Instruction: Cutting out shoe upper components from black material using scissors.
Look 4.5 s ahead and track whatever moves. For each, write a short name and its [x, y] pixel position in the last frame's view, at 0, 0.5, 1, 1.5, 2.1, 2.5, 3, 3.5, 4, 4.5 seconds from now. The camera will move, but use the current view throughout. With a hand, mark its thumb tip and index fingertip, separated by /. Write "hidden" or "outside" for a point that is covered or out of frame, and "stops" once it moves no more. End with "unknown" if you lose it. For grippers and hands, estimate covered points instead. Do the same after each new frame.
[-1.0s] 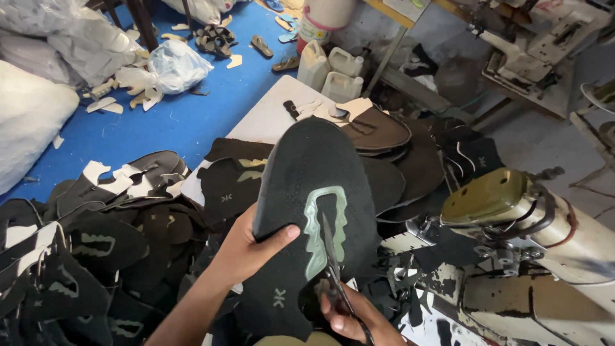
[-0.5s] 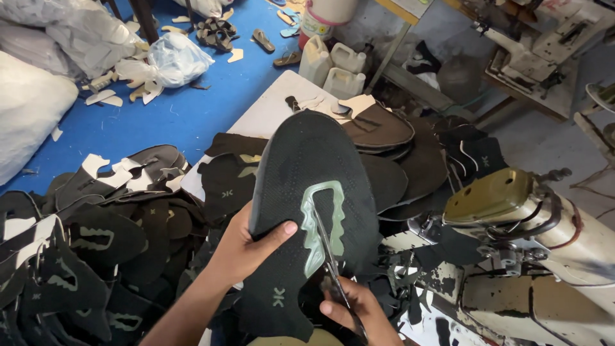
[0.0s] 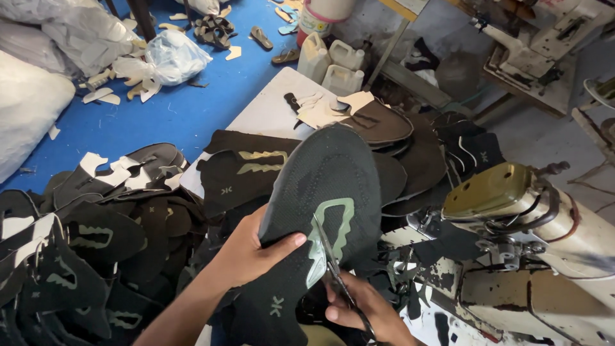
black shoe upper with green trim: [315, 221] [317, 213] [312, 216] [311, 221] [306, 223] [313, 221] [309, 224] [308, 236] [308, 233] [314, 238]
left hand: [301, 238]/[303, 214] [302, 236]/[301, 210] [297, 227]/[295, 209] [297, 235]/[296, 219] [294, 235]/[293, 221] [303, 240]/[299, 222] [295, 230]/[293, 203] [303, 241]/[300, 207] [298, 235]/[294, 196] [308, 245]/[304, 207]
right hand: [327, 310]/[330, 299] [328, 302]/[328, 302] [329, 308]/[324, 300] [324, 304]/[318, 298] [323, 304]/[323, 306] [328, 308]/[315, 283] [323, 306]/[322, 308] [328, 314]/[320, 307] [335, 312]/[319, 302] [332, 312]/[320, 273]

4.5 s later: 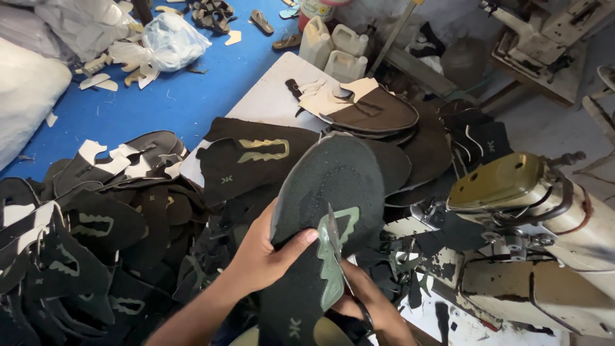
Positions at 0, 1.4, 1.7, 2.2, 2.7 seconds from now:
black shoe upper with green trim: [319, 229] [321, 223] [337, 213] [340, 222] [337, 240]
metal scissors: [341, 267] [341, 258] [352, 238] [347, 237] [347, 256]
left hand: [313, 235]/[309, 197] [313, 225]/[310, 188] [316, 220]/[313, 189] [320, 249]/[319, 204] [312, 256]/[319, 222]
right hand: [334, 302]/[323, 263] [333, 288]/[324, 262] [353, 272]/[331, 236] [360, 273]/[350, 242] [342, 283]/[334, 255]

